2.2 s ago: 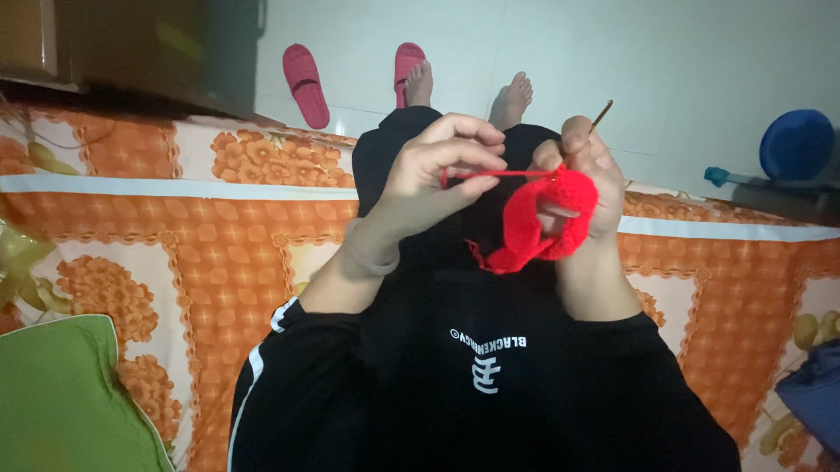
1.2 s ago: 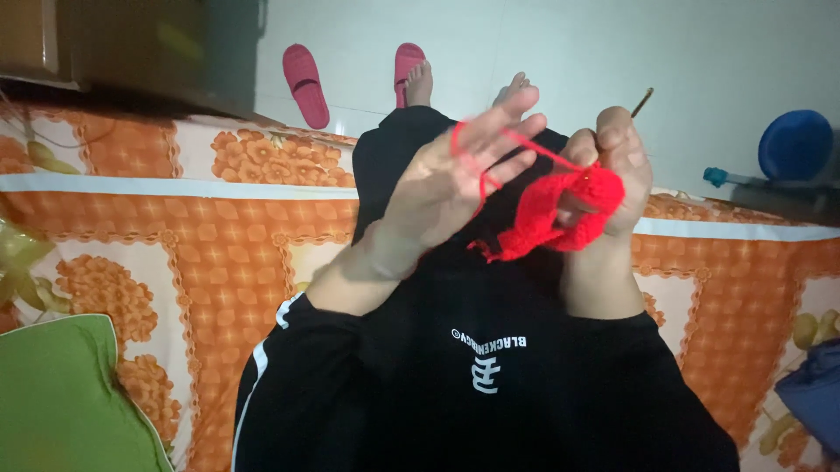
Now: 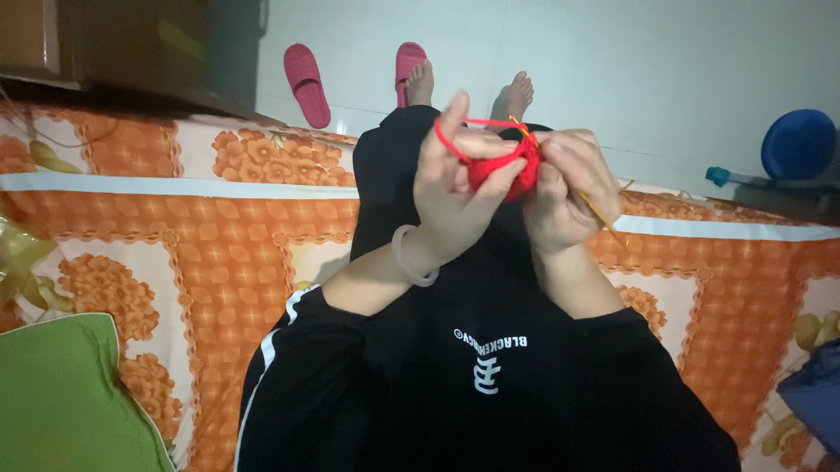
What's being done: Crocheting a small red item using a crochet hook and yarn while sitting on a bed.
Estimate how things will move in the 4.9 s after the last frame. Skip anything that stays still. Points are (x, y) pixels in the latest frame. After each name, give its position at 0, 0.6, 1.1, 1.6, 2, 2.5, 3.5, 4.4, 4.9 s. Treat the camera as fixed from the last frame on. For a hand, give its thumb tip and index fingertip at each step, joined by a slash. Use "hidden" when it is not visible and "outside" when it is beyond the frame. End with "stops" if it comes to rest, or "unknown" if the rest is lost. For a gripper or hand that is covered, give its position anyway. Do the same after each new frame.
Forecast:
red crochet piece with yarn: (504, 172) (502, 176) (489, 174) (484, 186) (482, 196) (484, 162) (496, 165) stops
gold crochet hook: (568, 181) (581, 166) (610, 181) (620, 187) (630, 164) (584, 157) (596, 130) (580, 204) (532, 204)
left hand: (528, 162)/(466, 100) (515, 160)/(463, 61) (506, 169)/(482, 74) (500, 179)/(517, 100) (495, 185)/(534, 116) (504, 160)/(478, 79) (495, 152)/(486, 93) (494, 164)/(475, 105) (499, 160)/(475, 93)
right hand: (542, 166)/(542, 151) (551, 160)/(546, 149) (572, 172)/(556, 170) (574, 174)/(559, 183) (581, 170)/(560, 178) (555, 157)/(543, 150) (579, 136)/(567, 134) (555, 178)/(536, 175) (521, 181)/(511, 175)

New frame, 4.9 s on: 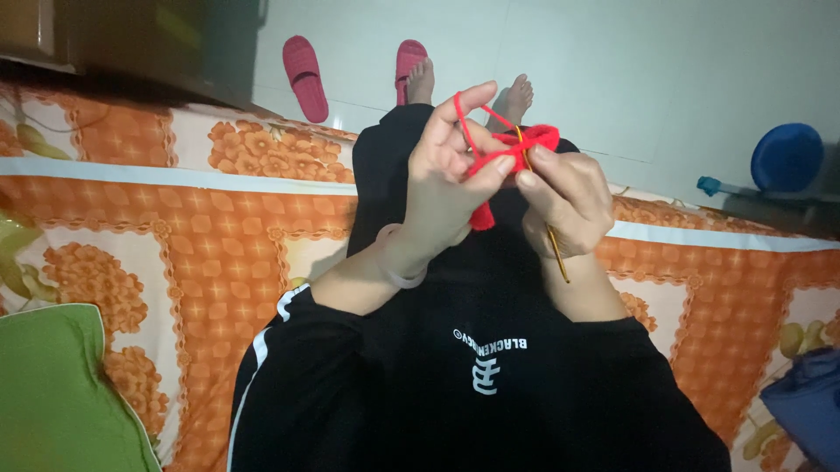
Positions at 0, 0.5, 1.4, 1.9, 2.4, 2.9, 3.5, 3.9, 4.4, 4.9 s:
red crochet piece with yarn: (507, 157) (493, 149) (499, 173) (505, 154) (496, 153) (483, 157) (488, 176) (496, 166) (491, 158) (504, 164)
gold crochet hook: (542, 205) (558, 217) (594, 167) (581, 164) (582, 155) (605, 180) (629, 186) (609, 140) (585, 153) (582, 154)
left hand: (511, 159)/(488, 91) (499, 144)/(484, 99) (515, 158)/(507, 101) (529, 157)/(519, 129) (522, 155)/(504, 88) (512, 157)/(510, 94) (508, 161)/(534, 115) (519, 170)/(530, 113) (520, 157)/(514, 99) (524, 169)/(518, 113)
right hand: (531, 181)/(522, 175) (527, 182)/(513, 181) (568, 160)/(557, 153) (560, 153)/(553, 137) (558, 150)/(552, 135) (570, 167)/(557, 167) (595, 178)/(575, 177) (586, 142)/(569, 149) (563, 153)/(554, 146) (567, 151)/(557, 147)

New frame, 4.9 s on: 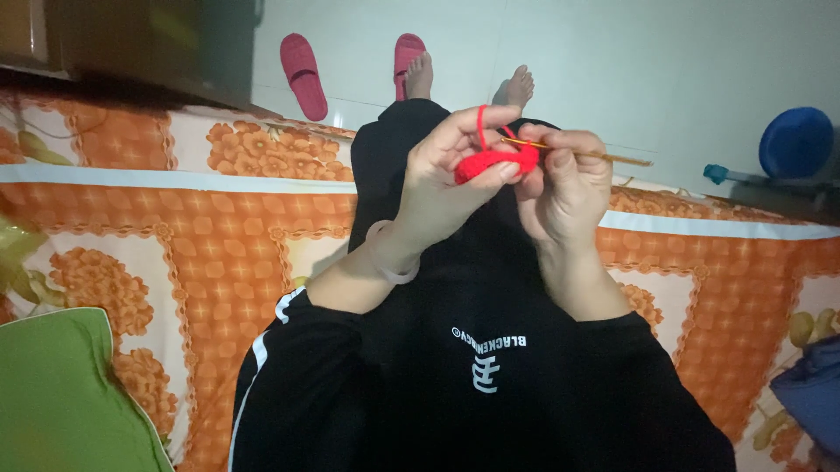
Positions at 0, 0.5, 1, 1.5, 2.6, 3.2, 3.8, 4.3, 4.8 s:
red crochet piece with yarn: (496, 163) (497, 159) (485, 154) (495, 167) (488, 161) (521, 193) (520, 171) (518, 171) (504, 167)
gold crochet hook: (576, 151) (599, 139) (619, 174) (572, 225) (592, 158) (608, 135) (617, 141) (604, 165) (590, 149)
left hand: (516, 168)/(508, 111) (496, 149)/(513, 118) (498, 154)/(502, 116) (506, 157)/(511, 116) (511, 159)/(523, 139) (490, 185)/(501, 187) (531, 186)/(511, 91) (520, 165)/(491, 99) (507, 158)/(467, 82)
right hand: (561, 148)/(551, 143) (582, 138)/(569, 138) (573, 156)/(561, 161) (536, 192)/(520, 195) (561, 158)/(552, 159) (591, 156)/(586, 154) (590, 143)/(577, 147) (579, 158)/(574, 153) (573, 150)/(560, 142)

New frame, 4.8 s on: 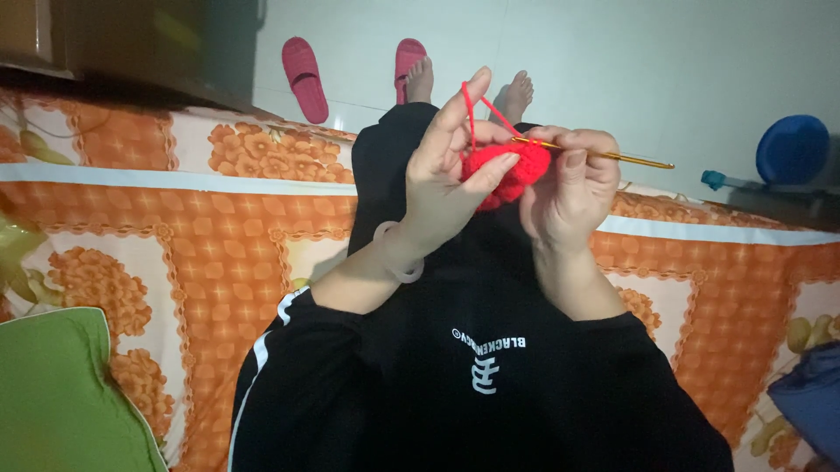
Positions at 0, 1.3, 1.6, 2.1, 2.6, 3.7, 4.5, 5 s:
red crochet piece with yarn: (507, 169) (525, 148) (504, 158) (484, 154) (486, 171) (493, 158) (492, 151) (489, 145)
gold crochet hook: (592, 152) (573, 145) (551, 133) (585, 171) (609, 180) (583, 146) (608, 148) (589, 208)
left hand: (510, 160)/(472, 85) (518, 151)/(516, 130) (506, 142)/(468, 83) (506, 154)/(481, 69) (497, 164)/(507, 91) (514, 160)/(498, 95) (495, 145)/(494, 95) (505, 155)/(485, 95)
right hand: (575, 153)/(562, 145) (556, 140)/(548, 126) (552, 132)/(539, 120) (545, 160)/(536, 154) (576, 172)/(555, 172) (571, 148)/(549, 143) (581, 147)/(562, 146) (611, 212)/(538, 174)

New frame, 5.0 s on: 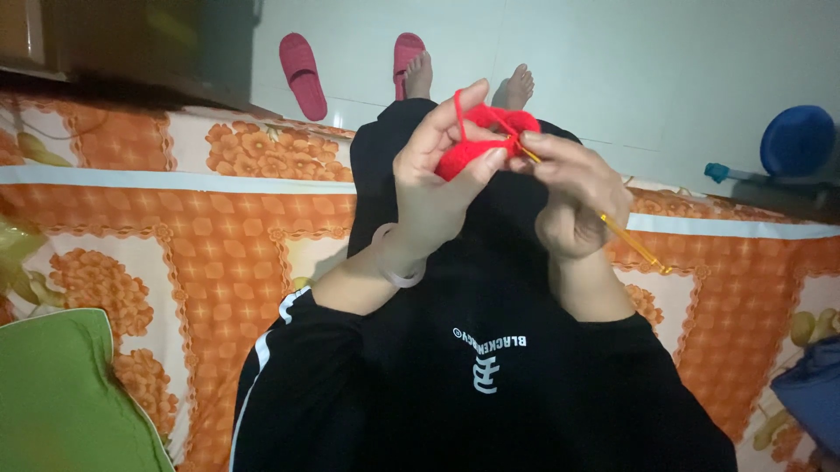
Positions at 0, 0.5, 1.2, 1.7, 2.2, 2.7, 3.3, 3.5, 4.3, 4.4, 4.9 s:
red crochet piece with yarn: (486, 142) (483, 148) (484, 149) (492, 159) (498, 165) (495, 143) (479, 150) (483, 167) (487, 157) (503, 167) (539, 186)
gold crochet hook: (588, 206) (542, 199) (590, 153) (589, 179) (594, 175) (569, 133) (606, 165) (617, 169) (590, 163) (600, 176) (614, 199)
left hand: (501, 152)/(481, 90) (505, 150)/(480, 99) (510, 151)/(501, 102) (513, 162)/(499, 117) (514, 158)/(503, 114) (511, 142)/(492, 94) (501, 151)/(501, 97) (503, 162)/(510, 102) (518, 159)/(516, 110) (531, 169)/(526, 124) (564, 191)/(565, 145)
right hand: (610, 210)/(536, 171) (532, 181)/(516, 163) (571, 149)/(551, 148) (567, 163)/(552, 155) (557, 153)/(546, 150) (562, 134)/(552, 119) (573, 154)/(557, 149) (587, 160)/(561, 159) (569, 153)/(555, 153) (582, 175)/(567, 168) (597, 194)/(582, 192)

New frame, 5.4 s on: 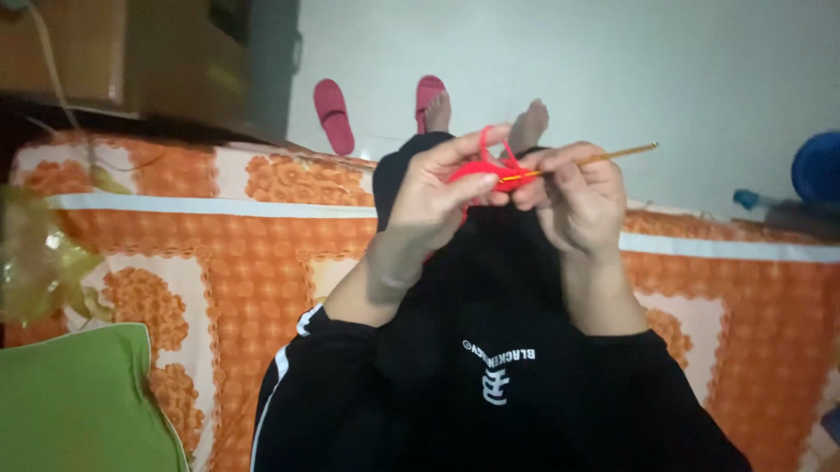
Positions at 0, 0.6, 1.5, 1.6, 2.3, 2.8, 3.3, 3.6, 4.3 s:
red crochet piece with yarn: (491, 176) (477, 173) (480, 179) (479, 179) (469, 175) (480, 169) (475, 169) (477, 172) (461, 179)
gold crochet hook: (579, 163) (563, 152) (565, 156) (570, 157) (583, 197) (534, 232) (509, 220) (511, 220) (578, 195)
left hand: (500, 174)/(501, 125) (476, 167)/(470, 119) (480, 177)/(478, 126) (480, 178)/(479, 126) (481, 175)/(468, 128) (478, 173)/(476, 122) (480, 175)/(459, 128) (485, 179)/(463, 134) (472, 169)/(471, 136)
right hand: (563, 163)/(547, 165) (560, 155)/(540, 152) (561, 159)/(540, 158) (564, 158)/(543, 159) (554, 185)/(530, 183) (495, 197)/(494, 202) (484, 205)/(478, 199) (484, 201)/(482, 193) (542, 182)/(524, 178)

